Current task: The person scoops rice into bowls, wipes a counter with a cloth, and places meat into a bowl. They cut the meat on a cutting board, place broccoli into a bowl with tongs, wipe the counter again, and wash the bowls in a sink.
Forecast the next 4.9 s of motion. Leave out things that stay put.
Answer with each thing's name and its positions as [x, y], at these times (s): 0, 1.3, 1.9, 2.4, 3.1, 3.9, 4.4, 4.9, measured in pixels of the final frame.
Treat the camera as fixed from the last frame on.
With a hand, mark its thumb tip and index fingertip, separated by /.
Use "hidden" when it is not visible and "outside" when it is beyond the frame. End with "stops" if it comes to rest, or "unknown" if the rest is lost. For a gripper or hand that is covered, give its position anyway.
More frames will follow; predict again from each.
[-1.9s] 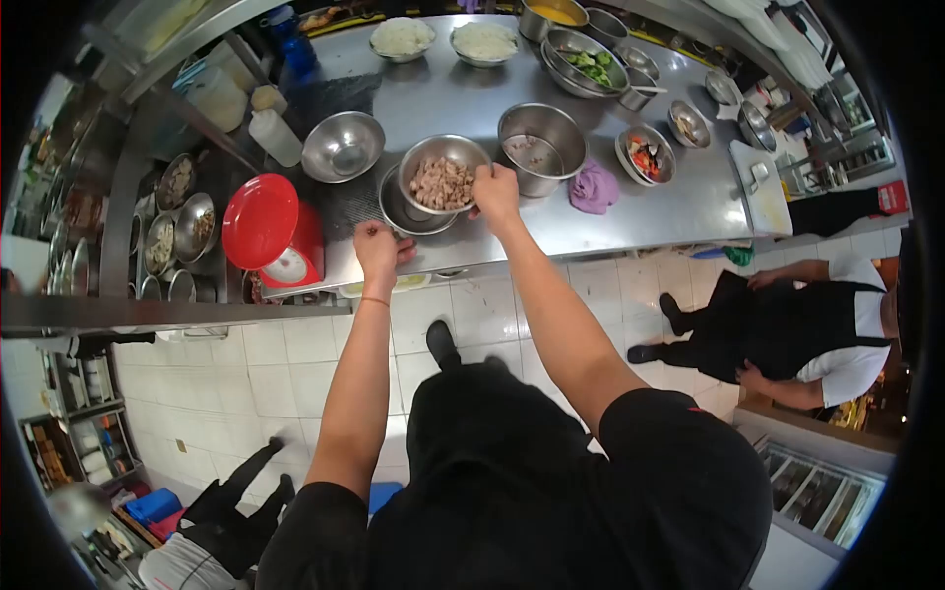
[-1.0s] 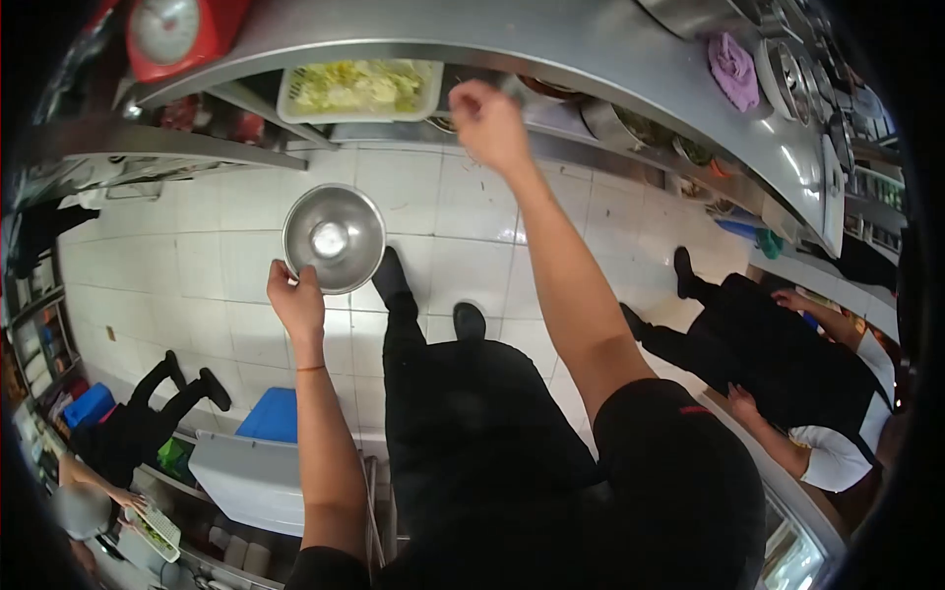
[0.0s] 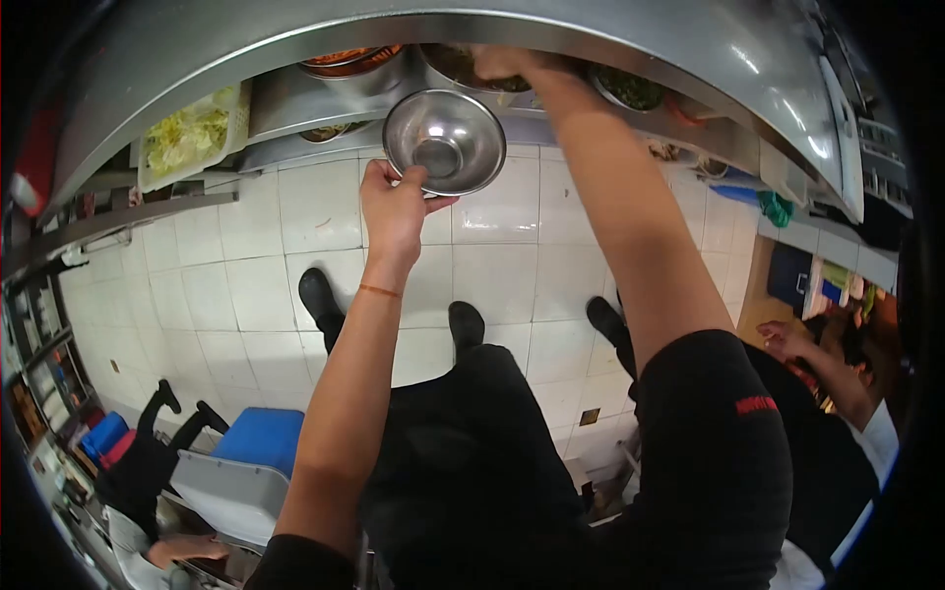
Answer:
small steel bowl for greens: [443, 142] [465, 85] [569, 150] [579, 131] [338, 203] hidden hidden hidden
purple cloth: outside outside outside outside outside outside [767, 87] [812, 120]
handful of shredded lettuce: hidden [482, 84] [570, 152] [583, 128] hidden hidden hidden hidden
left hand: [421, 162]/[407, 167] [464, 99]/[428, 83] [545, 166]/[520, 118] [567, 147]/[535, 102] [196, 256]/[171, 98] unknown
right hand: [465, 49]/[472, 36] [501, 77]/[477, 74] [622, 63]/[624, 54] [643, 71]/[645, 56] [381, 233]/[194, 186] outside [783, 106]/[781, 91] [784, 43]/[771, 39]

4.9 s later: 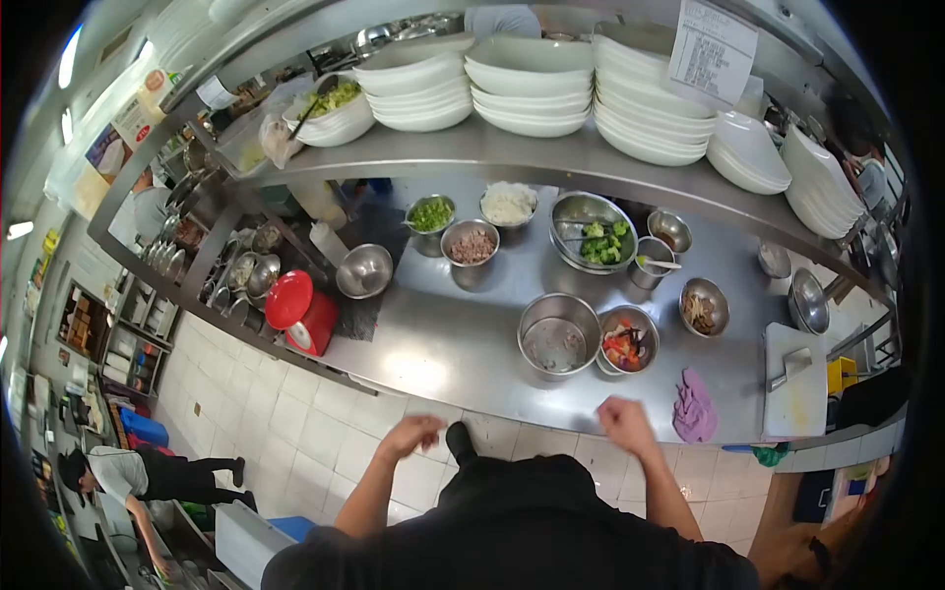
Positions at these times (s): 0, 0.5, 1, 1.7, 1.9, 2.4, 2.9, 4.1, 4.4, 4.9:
round white plate: hidden outside outside outside hidden [365, 145] [451, 322] stops
left hand: [440, 420]/[442, 423] [400, 358]/[400, 323] outside outside unknown
right hand: [602, 412]/[600, 411] [582, 370]/[577, 363] outside outside unknown

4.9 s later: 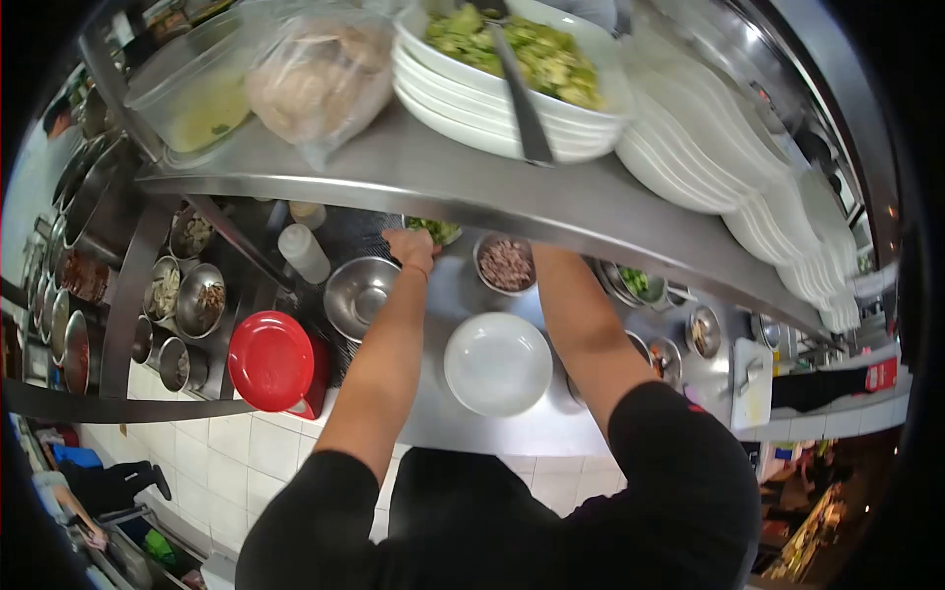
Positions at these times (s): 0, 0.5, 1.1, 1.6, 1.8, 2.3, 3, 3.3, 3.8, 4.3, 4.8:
steel bowl of chopped meat: [505, 263] [505, 263] [505, 263] [505, 263] [505, 263] [505, 263] [462, 242] hidden hidden hidden hidden
small steel bowl for greens: [433, 230] hidden hidden hidden hidden hidden hidden hidden [469, 198] stops
deep steel pot: [635, 354] [635, 354] [635, 354] [635, 354] [635, 354] [635, 354] [635, 354] [635, 354] [635, 354] [664, 498] hidden
round white plate: hidden hidden hidden [509, 384] [509, 384] [509, 384] [509, 384] [496, 383] [481, 260] stops
left hand: [425, 228]/[402, 220] [421, 175]/[419, 173] [455, 359]/[453, 335] [444, 349]/[438, 338] [451, 333]/[447, 322] [506, 195]/[503, 194] [447, 213]/[442, 204] [430, 168]/[426, 170] [443, 250]/[439, 246] [438, 359]/[435, 355] [566, 465]/[558, 462]
right hand: [520, 191]/[525, 182] [522, 232]/[533, 223] [583, 223]/[572, 214] [612, 217]/[597, 210] [648, 223]/[630, 216] [653, 212]/[633, 209] [543, 226]/[545, 233] [520, 373]/[516, 362] [575, 376]/[584, 364] [646, 525]/[649, 521] [667, 426]/[666, 423]

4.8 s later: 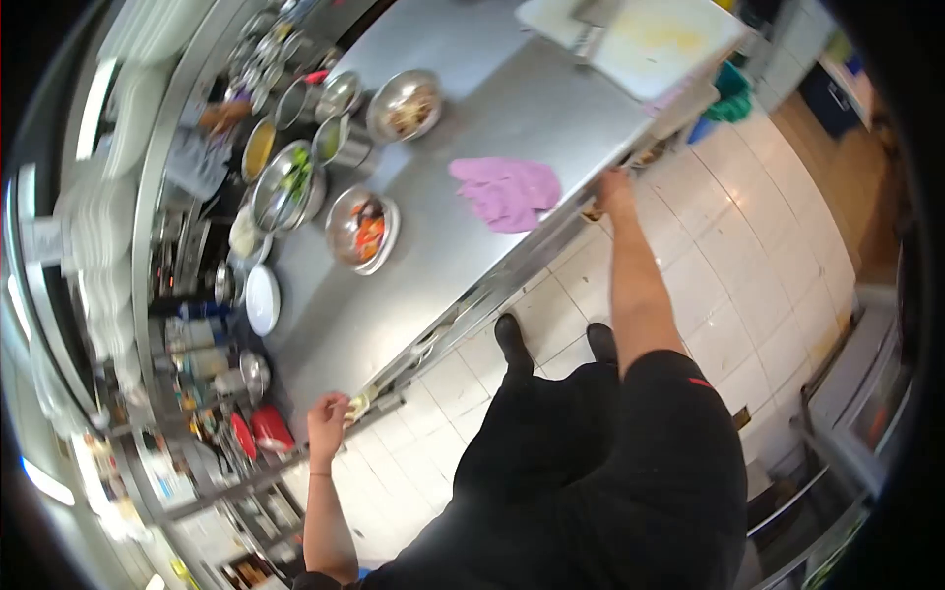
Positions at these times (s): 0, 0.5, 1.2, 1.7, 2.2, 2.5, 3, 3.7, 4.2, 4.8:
purple cloth: [505, 192] [492, 175] [499, 187] stops
steel bowl of red peppers on a white dish: [362, 229] [334, 232] [238, 260] [281, 241] [316, 220] stops
large steel mixing bowl: [288, 186] [288, 186] [266, 206] [210, 248] [210, 248] [210, 248] [227, 240] [225, 253] stops
square white dish: hidden hidden [114, 37] [98, 83] [331, 297] [325, 277] stops
left hand: [341, 395]/[343, 394] [351, 234]/[348, 219] [277, 219]/[281, 223] [323, 227]/[343, 221] [327, 295]/[346, 283] [328, 292]/[326, 289] [273, 233]/[273, 237] [268, 252]/[266, 249] stops
right hand: [603, 182]/[602, 176] [438, 198]/[436, 170] [218, 144]/[194, 129] [84, 160]/[83, 133] [309, 298]/[309, 294] [278, 200]/[276, 185] [271, 177]/[270, 164] [295, 208]/[297, 201] [281, 206]/[282, 194] [302, 190]/[301, 174]

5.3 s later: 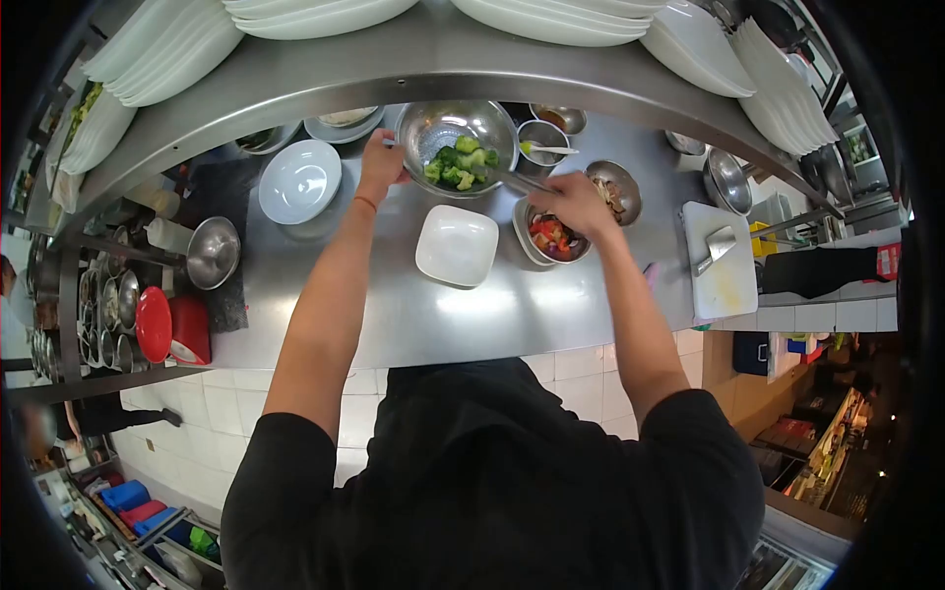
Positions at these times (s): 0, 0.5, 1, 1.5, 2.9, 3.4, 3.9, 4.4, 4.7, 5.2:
metal tongs: [511, 178] [512, 165] [529, 220] [484, 236] hidden hidden [486, 167] [490, 180] [509, 205] [472, 239]
broccoli florets: [459, 164] [458, 250] stops
right hand: [527, 200]/[535, 197] [523, 180]/[538, 175] [531, 222]/[539, 214] [503, 248]/[519, 244] [529, 226]/[539, 217] [511, 227]/[520, 217] [501, 165]/[518, 160] [499, 182]/[512, 177] [532, 216]/[537, 206] [491, 252]/[502, 245]

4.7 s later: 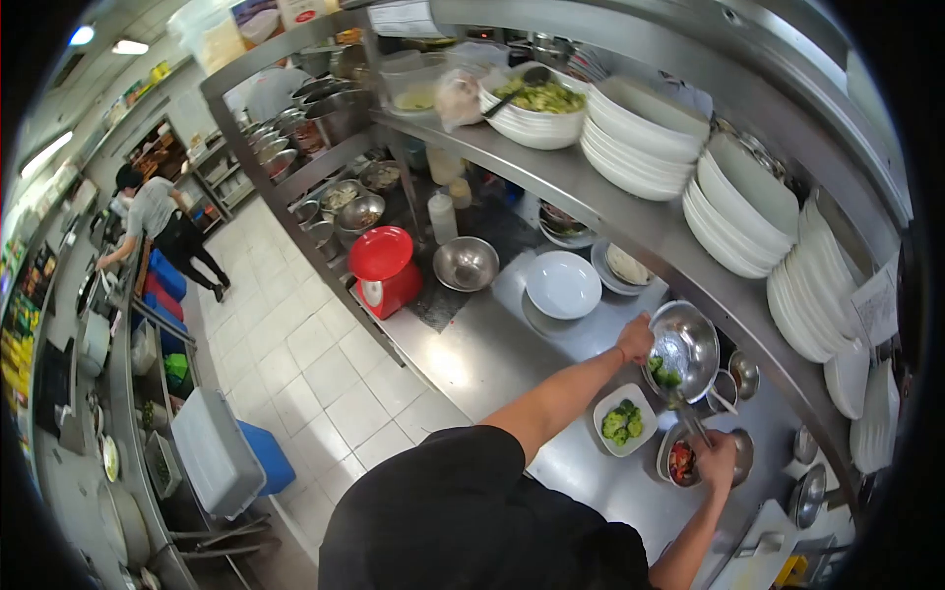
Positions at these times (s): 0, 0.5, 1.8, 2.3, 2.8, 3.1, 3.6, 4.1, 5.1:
purple cloth: [687, 549] [687, 549] [687, 549] [687, 549] [687, 549] [687, 549] [687, 549] [770, 443] [704, 546]
square white dish: [625, 419] [625, 419] [625, 419] [625, 419] [625, 419] [625, 419] [616, 423] [695, 479] hidden
metal tongs: [688, 417] [644, 422] [692, 399] [680, 405] [671, 426] [686, 410] [696, 369] stops
broccoli florets: [622, 422] [623, 423] [634, 420] [634, 420] [634, 420] [634, 420] [635, 433] [712, 488] hidden
left hand: [647, 340]/[647, 328] [651, 333]/[649, 320] [648, 334]/[646, 320] [648, 335]/[647, 323] [652, 335]/[649, 324] [643, 343]/[641, 340] [584, 420]/[590, 418] [658, 485]/[653, 477] [728, 428]/[727, 420]
right hand: [692, 434]/[696, 430] [649, 439]/[655, 440] [691, 417]/[699, 418] [679, 422]/[689, 425] [674, 442]/[679, 445] [679, 429]/[687, 433] [707, 498]/[716, 496] [775, 415]/[781, 415] [699, 547]/[710, 530]

